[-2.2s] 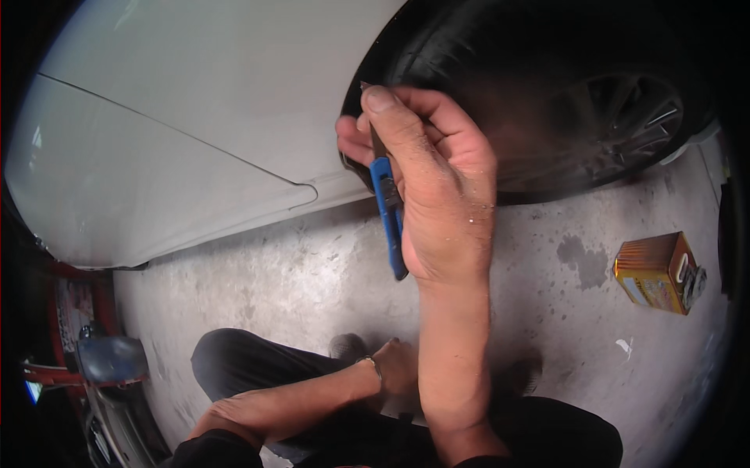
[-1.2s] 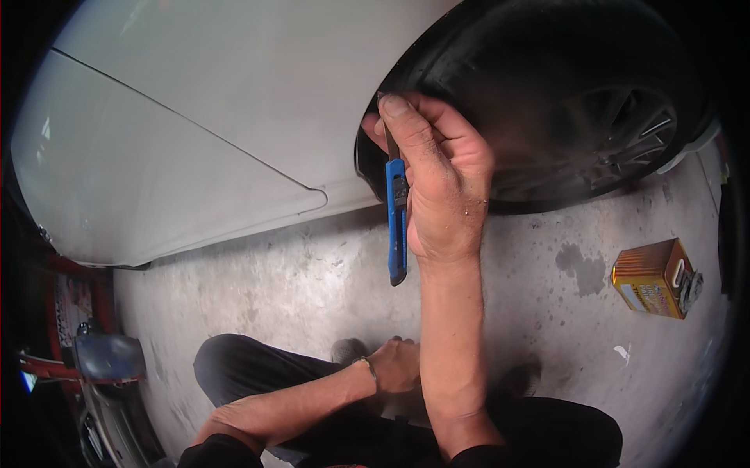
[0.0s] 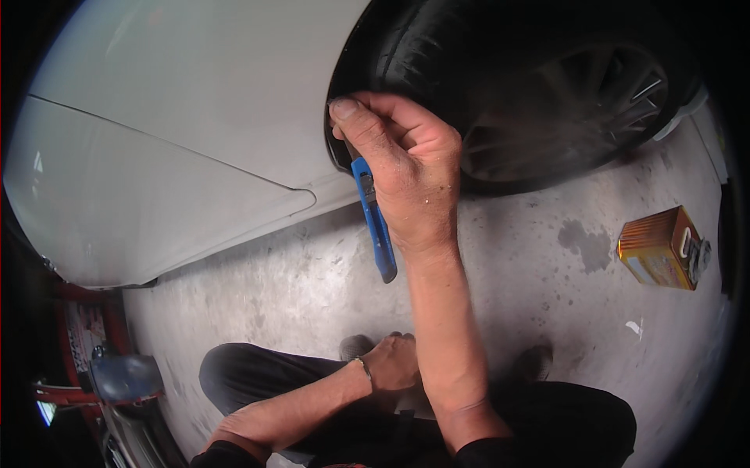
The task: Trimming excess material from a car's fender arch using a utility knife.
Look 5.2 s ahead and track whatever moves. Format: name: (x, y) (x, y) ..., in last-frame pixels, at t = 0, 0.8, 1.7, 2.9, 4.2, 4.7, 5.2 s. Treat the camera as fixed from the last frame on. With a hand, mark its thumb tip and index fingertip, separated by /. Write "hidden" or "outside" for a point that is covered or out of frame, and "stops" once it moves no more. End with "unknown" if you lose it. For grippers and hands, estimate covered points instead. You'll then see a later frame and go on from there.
blue utility knife: (367, 197) (368, 196) (375, 213) (373, 209) (375, 218) (376, 238) (374, 222)
left hand: (417, 366)/(423, 355) (409, 365)/(408, 354) (408, 362)/(414, 351) (408, 363)/(411, 349) (410, 364)/(413, 345) (408, 365)/(411, 345) (410, 370)/(415, 352)
right hand: (336, 107)/(332, 107) (338, 111)/(336, 112) (344, 146)/(344, 145) (346, 128)/(346, 128) (349, 147)/(351, 147) (356, 162)/(361, 160) (349, 147)/(352, 147)

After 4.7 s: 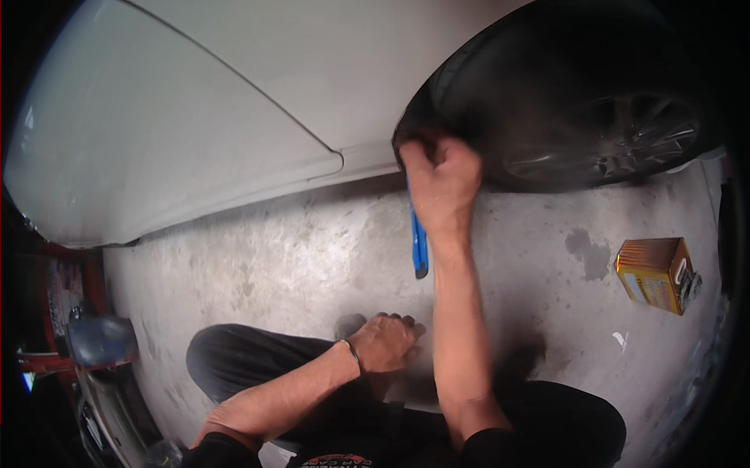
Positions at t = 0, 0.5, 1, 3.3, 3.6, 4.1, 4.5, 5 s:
blue utility knife: (416, 216) (429, 199) (430, 206) (444, 193) (444, 189) (444, 188) (440, 190) (425, 194)
left hand: (412, 350)/(416, 330) (415, 356)/(419, 337) (415, 355)/(420, 335) (454, 186)/(398, 162) (468, 192)/(411, 159) (455, 193)/(411, 155) (442, 191)/(409, 152) (473, 240)/(472, 231)
right hand: (409, 131)/(410, 130) (419, 113)/(416, 114) (420, 125)/(415, 126) (424, 116)/(425, 116) (426, 112)/(425, 111) (426, 108)/(421, 112) (427, 111)/(420, 108) (407, 112)/(404, 108)

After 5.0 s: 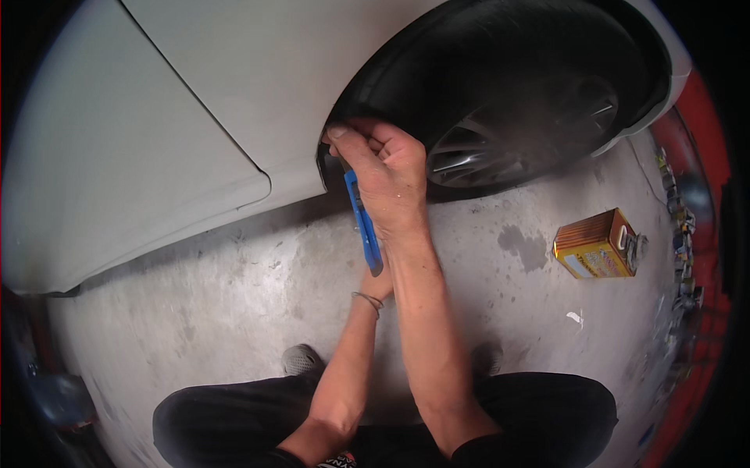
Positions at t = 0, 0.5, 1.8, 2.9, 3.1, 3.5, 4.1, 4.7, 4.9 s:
blue utility knife: (357, 205) (352, 218) (369, 199) (366, 201) (361, 212) (367, 222) (360, 212) (354, 203) (368, 198)
left hand: (409, 255)/(407, 247) (477, 335)/(476, 340) (477, 341)/(478, 342) (481, 346)/(484, 343) (483, 346)/(486, 342) (486, 352)/(489, 346) (481, 361)/(485, 354) (484, 363)/(491, 354) (487, 363)/(493, 353)
right hand: (337, 128)/(334, 126) (330, 147)/(331, 146) (345, 131)/(339, 126) (342, 135)/(339, 131) (341, 147)/(339, 142) (337, 159)/(339, 154) (334, 147)/(333, 144) (335, 139)/(332, 138) (343, 134)/(337, 130)

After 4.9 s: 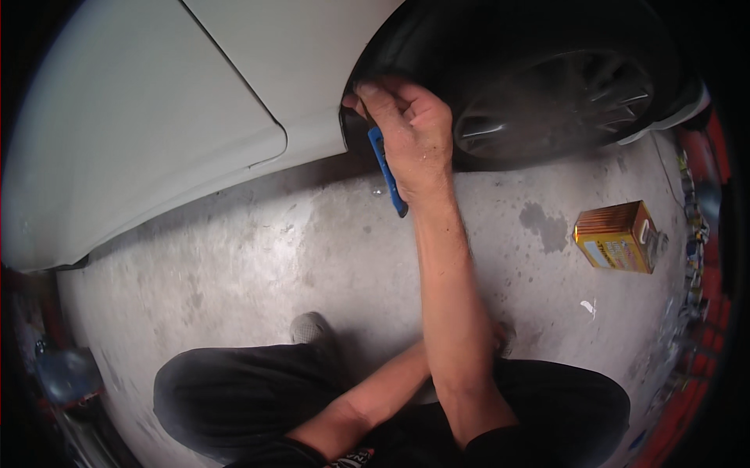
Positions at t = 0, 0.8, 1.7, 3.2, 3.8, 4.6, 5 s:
blue utility knife: (381, 157) (360, 197) (370, 210) hidden (352, 211) (365, 208) (384, 214)
right hand: (355, 87)/(348, 84) (338, 104)/(336, 104) (338, 99)/(337, 100) (347, 115)/(340, 118) (342, 117)/(333, 120) (341, 114)/(335, 118) (346, 113)/(339, 116)

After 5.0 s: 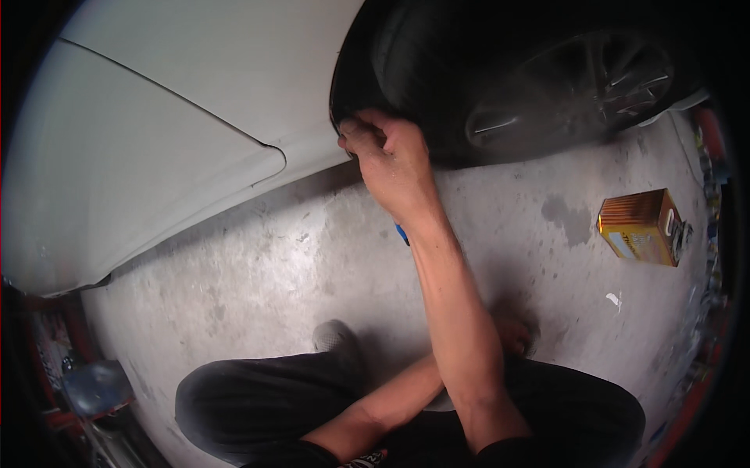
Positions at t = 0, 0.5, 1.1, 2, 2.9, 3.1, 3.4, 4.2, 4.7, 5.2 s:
right hand: (347, 121)/(341, 124) (345, 113)/(337, 116) (348, 113)/(343, 118) (343, 108)/(340, 112) (326, 108)/(333, 109) (344, 112)/(347, 111) (349, 116)/(351, 118) (336, 105)/(339, 110) (341, 109)/(341, 112) (348, 124)/(347, 126)

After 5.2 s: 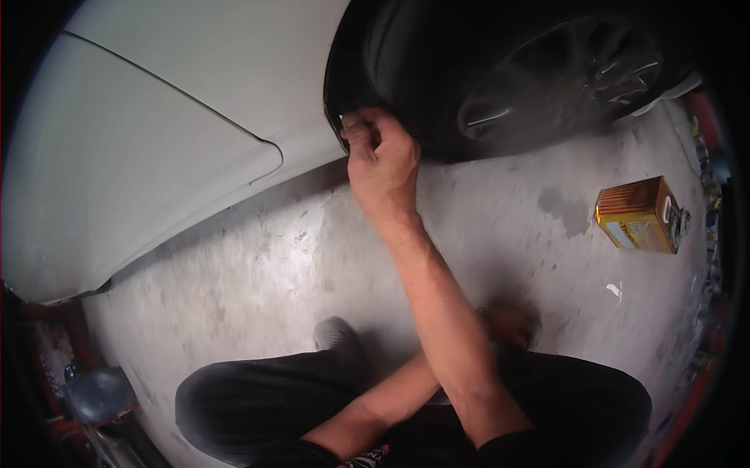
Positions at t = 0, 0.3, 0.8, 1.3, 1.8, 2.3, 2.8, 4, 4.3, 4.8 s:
blue utility knife: hidden (385, 230) (370, 201) (468, 233) (453, 210) (427, 208) (404, 188) hidden hidden hidden
left hand: (518, 351)/(527, 341) (520, 348)/(528, 334) (524, 344)/(528, 337) (404, 182)/(377, 164) (425, 143)/(345, 127) (401, 146)/(341, 121) (374, 149)/(367, 134) (365, 170)/(351, 125) stops
right hand: (348, 121)/(347, 123) (349, 123)/(346, 124) (343, 127)/(339, 129) (404, 145)/(404, 142) (402, 143)/(402, 142) (370, 137)/(372, 133) (358, 122)/(351, 124) (351, 118)/(348, 119) (349, 113)/(344, 111) (350, 110)/(346, 110)

